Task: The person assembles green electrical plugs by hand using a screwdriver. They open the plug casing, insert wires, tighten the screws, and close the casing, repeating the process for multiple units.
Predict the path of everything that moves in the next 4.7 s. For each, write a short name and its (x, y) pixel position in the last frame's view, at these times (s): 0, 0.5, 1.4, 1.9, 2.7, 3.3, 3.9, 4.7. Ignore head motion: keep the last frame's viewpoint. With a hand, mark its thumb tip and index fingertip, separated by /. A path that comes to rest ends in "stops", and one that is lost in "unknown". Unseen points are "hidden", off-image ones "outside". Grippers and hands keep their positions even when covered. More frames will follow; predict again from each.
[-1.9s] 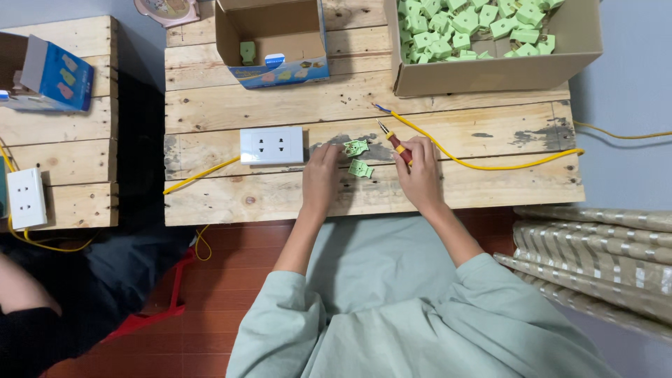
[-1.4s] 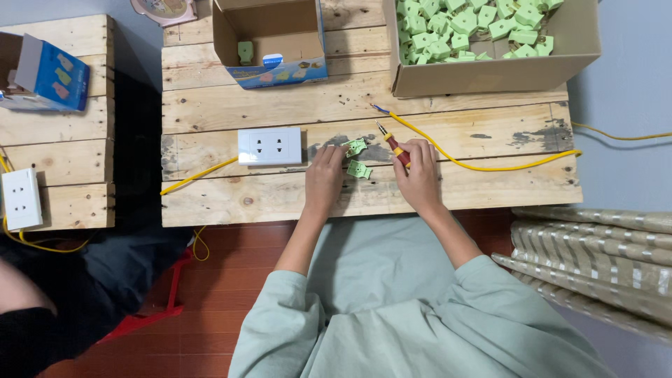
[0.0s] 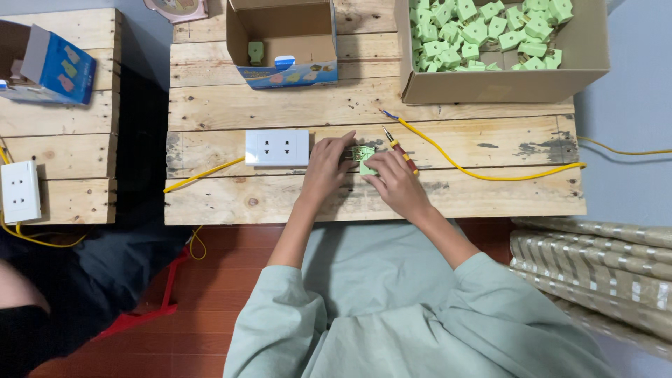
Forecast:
green plug body with prongs: (363, 152) (359, 152) (359, 154) (359, 158) (360, 158) (362, 159) (374, 137) (378, 136)
green plug cover half: (368, 167) (360, 152) (361, 153) (359, 158) (360, 158) (363, 159) hidden hidden
left hand: (355, 165)/(353, 133) (355, 167)/(352, 132) (355, 171)/(355, 138) (356, 170)/(359, 147) (351, 164)/(358, 149) (358, 165)/(356, 146) (344, 121)/(341, 112) (359, 93)/(355, 97)
right hand: (363, 176)/(365, 163) (357, 162)/(358, 157) (359, 163)/(354, 157) (365, 169)/(356, 159) (364, 165)/(363, 156) (376, 159)/(368, 156) (383, 143)/(380, 143) (386, 141)/(385, 141)

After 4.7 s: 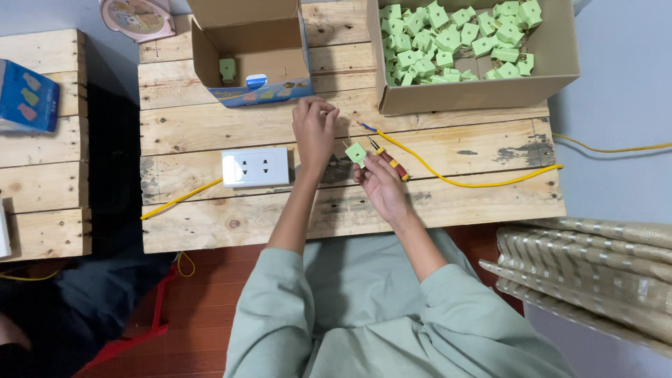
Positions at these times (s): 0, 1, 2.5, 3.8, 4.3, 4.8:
left hand: (334, 109)/(331, 114) (360, 156)/(344, 136) (363, 157)/(345, 143) (353, 152)/(351, 142) (367, 159)/(353, 140) (367, 160)/(354, 142)

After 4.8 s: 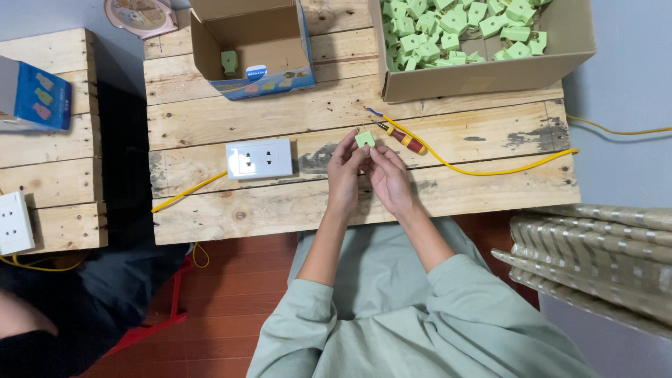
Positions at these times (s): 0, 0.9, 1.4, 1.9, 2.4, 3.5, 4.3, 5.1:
red and yellow screwdriver: (404, 139) (404, 139) (404, 139) (404, 139) (404, 139) (404, 139) (404, 139) (334, 158)
green plug body with prongs: (364, 140) (365, 140) (364, 138) (363, 140) (356, 144) (303, 151) (308, 154) (310, 154)
left hand: (369, 149)/(356, 131) (365, 144)/(358, 129) (366, 145)/(357, 129) (362, 157)/(365, 147) (362, 155)/(355, 149) (295, 152)/(304, 150) (299, 154)/(306, 153) (300, 155)/(308, 155)
right hand: (373, 147)/(373, 151) (371, 147)/(371, 149) (369, 147)/(372, 149) (368, 148)/(371, 150) (364, 156)/(364, 158) (314, 119)/(320, 122) (318, 145)/(323, 137) (339, 166)/(338, 156)

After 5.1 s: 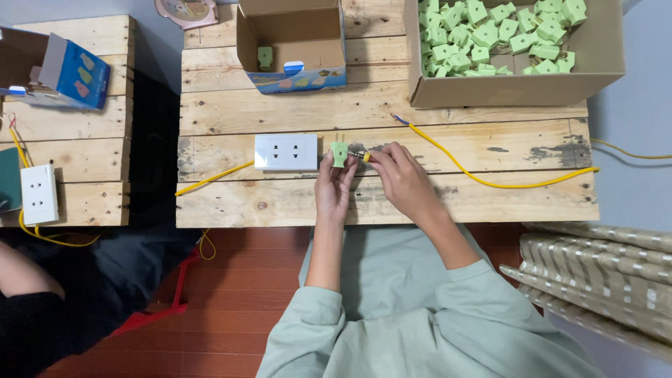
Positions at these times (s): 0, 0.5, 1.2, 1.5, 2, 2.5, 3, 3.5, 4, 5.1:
red and yellow screwdriver: (370, 156) (370, 158) (376, 150) (377, 154) (378, 162) (384, 165) (382, 166) (381, 164) (385, 171) (389, 176)
green plug body with prongs: (339, 153) (344, 155) (344, 156) (346, 156) (348, 157) (348, 157) (353, 156) (350, 156) (350, 157) (352, 161)
left hand: (330, 153)/(337, 155) (337, 156)/(340, 158) (336, 156)/(341, 159) (338, 156)/(342, 159) (340, 156)/(344, 159) (342, 154)/(345, 158) (345, 155)/(347, 158) (343, 155)/(346, 158) (343, 156)/(346, 159) (349, 161)/(351, 158)
right hand: (373, 165)/(371, 156) (369, 159)/(369, 153) (386, 159)/(374, 147) (382, 156)/(382, 141) (386, 152)/(404, 168) (386, 163)/(395, 159) (386, 168)/(395, 165) (385, 165)/(394, 168) (379, 178)/(391, 171) (386, 185)/(394, 169)

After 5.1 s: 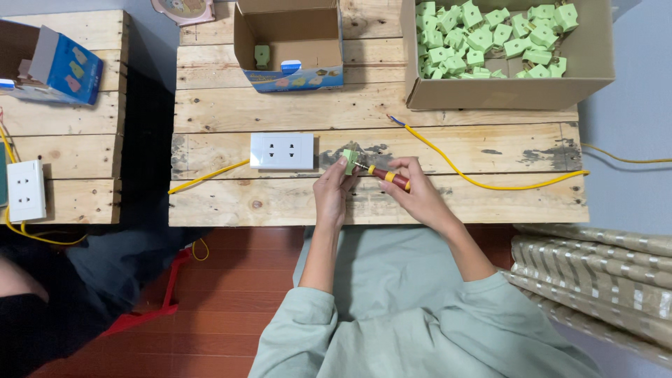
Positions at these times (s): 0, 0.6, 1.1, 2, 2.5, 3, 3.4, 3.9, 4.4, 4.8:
red and yellow screwdriver: (385, 175) (381, 176) (393, 201) (421, 226) (398, 239) (400, 149) (391, 143) (402, 154) stops
green plug body with prongs: (349, 161) (352, 163) (377, 185) (395, 217) (370, 207) (320, 169) (323, 177) (322, 177) (324, 180) (347, 183)
left hand: (346, 160)/(348, 157) (349, 162)/(350, 158) (382, 198)/(372, 174) (397, 230)/(394, 206) (370, 219)/(367, 196) (311, 173)/(325, 168) (314, 179)/(324, 176) (314, 180)/(322, 175) (315, 182)/(323, 175) (337, 186)/(342, 176)
right hand: (383, 184)/(391, 169) (392, 175)/(393, 186) (403, 201)/(389, 194) (417, 211)/(402, 225) (400, 225)/(388, 243) (396, 153)/(406, 150) (380, 152)/(391, 144) (339, 139)/(337, 133) (320, 145)/(326, 140) (384, 118)/(376, 117)

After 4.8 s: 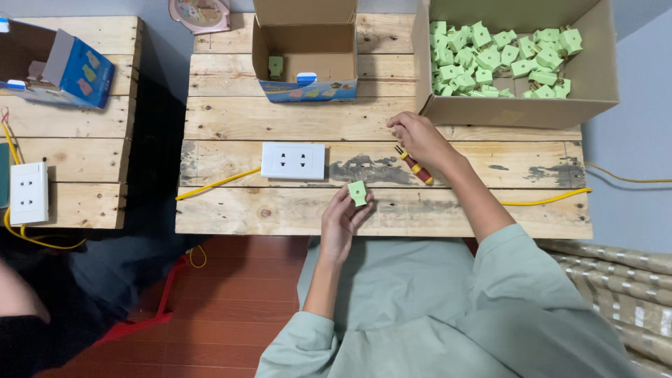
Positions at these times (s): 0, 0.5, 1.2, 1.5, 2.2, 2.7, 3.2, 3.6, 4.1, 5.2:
red and yellow screwdriver: (414, 166) (414, 166) (414, 166) (414, 166) (414, 166) (414, 166) (414, 166) hidden hidden (374, 167)
green plug body with prongs: (357, 192) hidden hidden hidden hidden (376, 172) (342, 147) (301, 57) (299, 61) (242, 69)
left hand: (347, 195)/(352, 186) (429, 172)/(405, 182) (424, 174)/(410, 183) (423, 174)/(409, 182) (427, 173)/(411, 180) (356, 149)/(371, 149) (333, 149)/(325, 132) (293, 105)/(280, 70) (292, 109)/(288, 72) (356, 158)/(349, 152)
right hand: (396, 130)/(388, 129) (390, 142)/(393, 142) (386, 148)/(385, 148) (387, 154)/(385, 149) (389, 150)/(388, 146) (374, 183)/(372, 160) (337, 159)/(336, 134) (297, 57)/(306, 45) (297, 64)/(298, 56) (373, 174)/(378, 165)

